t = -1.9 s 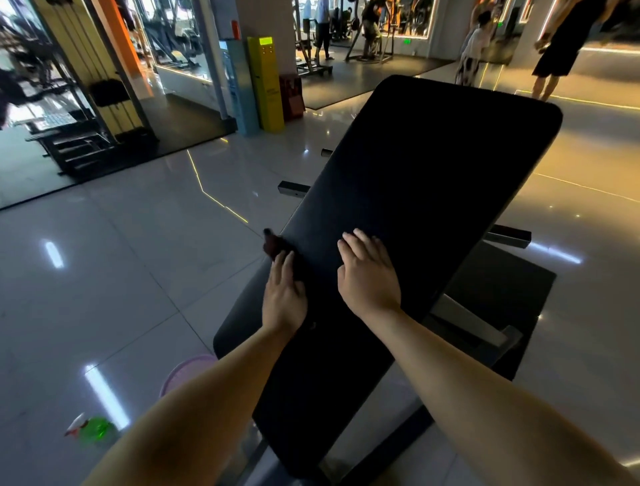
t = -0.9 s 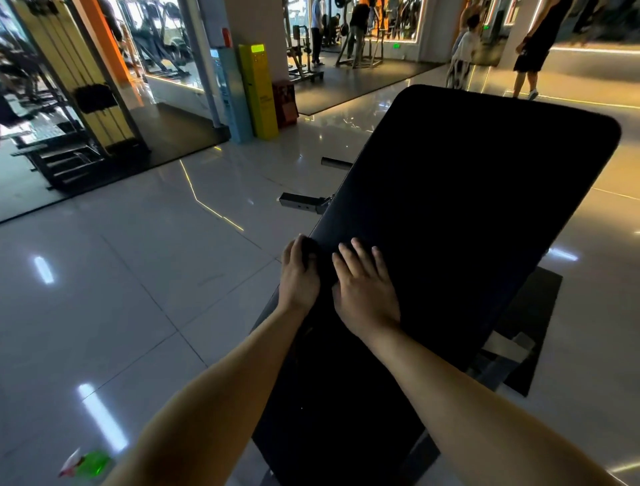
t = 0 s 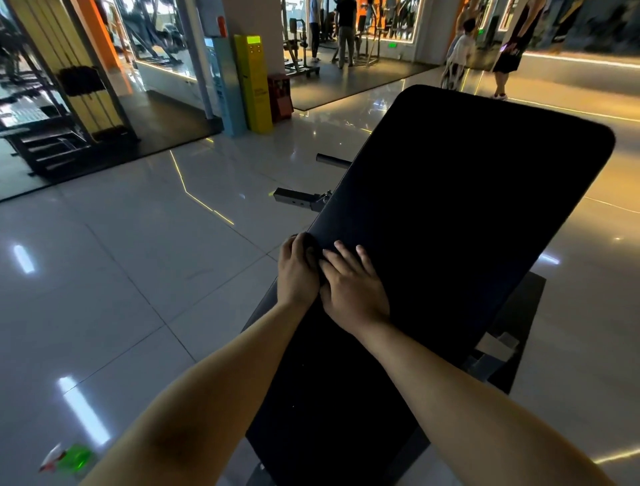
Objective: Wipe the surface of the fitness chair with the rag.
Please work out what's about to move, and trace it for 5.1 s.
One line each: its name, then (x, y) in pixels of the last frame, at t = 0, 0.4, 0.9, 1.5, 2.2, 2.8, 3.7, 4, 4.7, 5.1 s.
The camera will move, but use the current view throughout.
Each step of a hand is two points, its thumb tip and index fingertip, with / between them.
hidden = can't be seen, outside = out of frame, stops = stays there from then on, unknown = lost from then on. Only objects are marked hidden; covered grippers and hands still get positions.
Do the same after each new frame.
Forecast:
dark brown rag: (310, 246) (270, 302) (255, 314) (293, 295) (307, 304) (317, 350) (380, 413) (398, 423) (381, 473) (376, 422)
left hand: (311, 250)/(309, 236) (273, 308)/(269, 293) (267, 326)/(257, 305) (328, 321)/(320, 293) (341, 322)/(331, 294) (356, 347)/(340, 318) (413, 428)/(402, 386) (432, 466)/(399, 414) (378, 476)/(376, 441) (359, 465)/(348, 430)
right hand: (326, 283)/(322, 260) (324, 280)/(319, 264) (325, 314)/(315, 299) (361, 348)/(354, 318) (370, 359)/(356, 330) (410, 374)/(396, 340) (417, 425)/(392, 389) (429, 412)/(399, 398) outside/(382, 474) (421, 430)/(398, 397)

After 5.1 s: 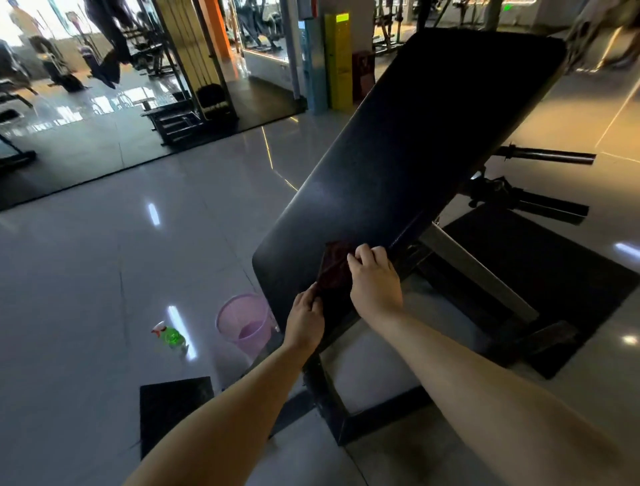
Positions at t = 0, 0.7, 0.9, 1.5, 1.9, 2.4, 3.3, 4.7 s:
dark brown rag: (335, 271) (320, 288) (301, 305) (310, 298) (286, 335) (303, 288) (297, 283) (266, 277)
left hand: (319, 295)/(320, 281) (296, 319)/(304, 300) (288, 320)/(295, 306) (287, 320)/(291, 305) (279, 327)/(285, 316) (303, 300)/(303, 283) (307, 307)/(302, 282) (280, 278)/(271, 268)
right hand: (361, 274)/(352, 255) (346, 296)/(350, 262) (320, 326)/(321, 298) (324, 314)/(328, 287) (291, 333)/(292, 316) (316, 284)/(306, 270) (314, 288)/(304, 272) (295, 270)/(288, 253)

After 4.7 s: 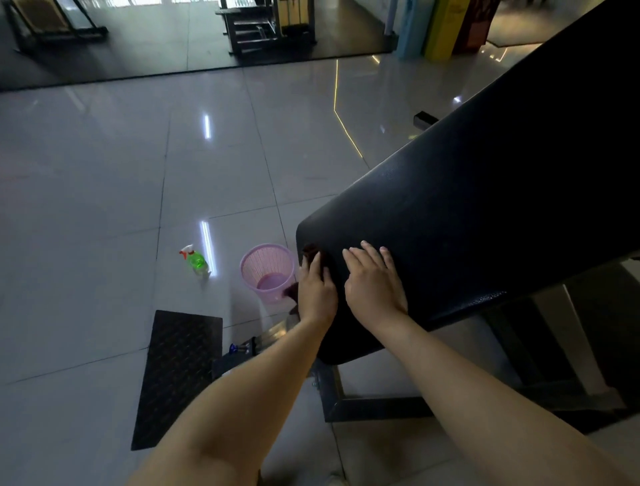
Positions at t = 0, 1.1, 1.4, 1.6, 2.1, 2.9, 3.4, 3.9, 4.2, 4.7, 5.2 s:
dark brown rag: (310, 261) (289, 232) (293, 225) (302, 216) (285, 238) (324, 199) (373, 168) (421, 131) (437, 114) (451, 112) (473, 96)
left hand: (326, 268)/(319, 250) (309, 241)/(306, 224) (326, 219)/(327, 200) (338, 219)/(342, 195) (297, 242)/(303, 231) (323, 199)/(329, 197) (373, 172)/(379, 158) (426, 126)/(436, 122) (434, 130)/(439, 112) (497, 97)/(502, 81) (473, 97)/(477, 87)
right hand: (350, 271)/(346, 245) (340, 239)/(338, 222) (339, 228)/(339, 212) (343, 227)/(345, 213) (336, 234)/(337, 222) (362, 204)/(366, 192) (392, 193)/(394, 176) (448, 156)/(453, 138) (476, 141)/(487, 120) (503, 130)/(509, 111) (522, 116)/(531, 98)

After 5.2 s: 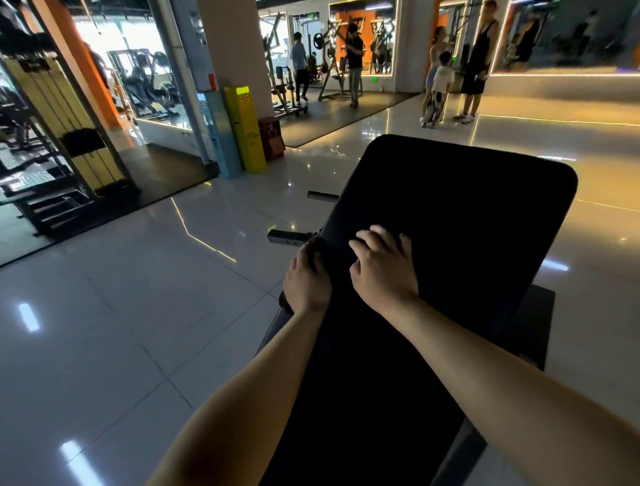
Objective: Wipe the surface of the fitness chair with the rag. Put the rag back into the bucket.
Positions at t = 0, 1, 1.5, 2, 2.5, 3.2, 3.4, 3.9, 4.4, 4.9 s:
dark brown rag: (313, 251) (363, 153) (314, 236) (270, 342) outside hidden hidden hidden hidden hidden
left hand: (315, 254)/(312, 241) (372, 155)/(369, 140) (319, 254)/(312, 240) (283, 358)/(270, 343) outside unknown
right hand: (359, 263)/(356, 245) (373, 204)/(377, 190) (338, 246)/(336, 235) (318, 320)/(310, 307) outside/(248, 480) unknown

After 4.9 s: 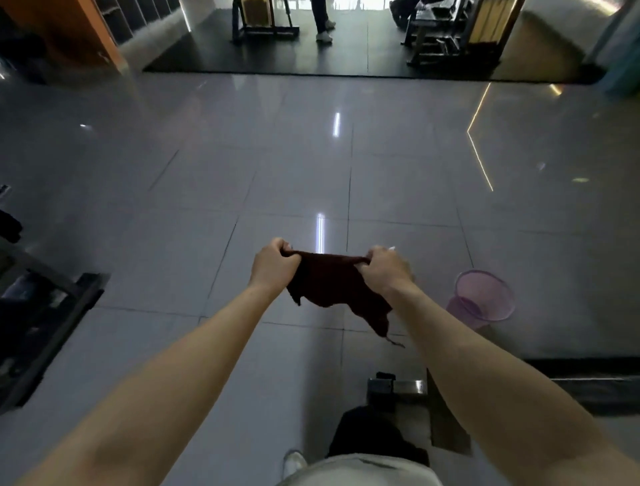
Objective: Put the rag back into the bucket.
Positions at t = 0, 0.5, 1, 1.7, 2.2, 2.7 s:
dark brown rag: (335, 282) (355, 224) (404, 166) (465, 165) (487, 234) (466, 281)
left hand: (292, 258)/(289, 258) (347, 203)/(339, 203) (404, 159)/(399, 153) (469, 145)/(475, 143) (487, 227)/(499, 223) (469, 274)/(478, 279)
right hand: (362, 261)/(368, 260) (372, 202)/(375, 196) (413, 145)/(417, 140) (474, 166)/(480, 169) (500, 236)/(508, 247) (475, 285)/(471, 284)

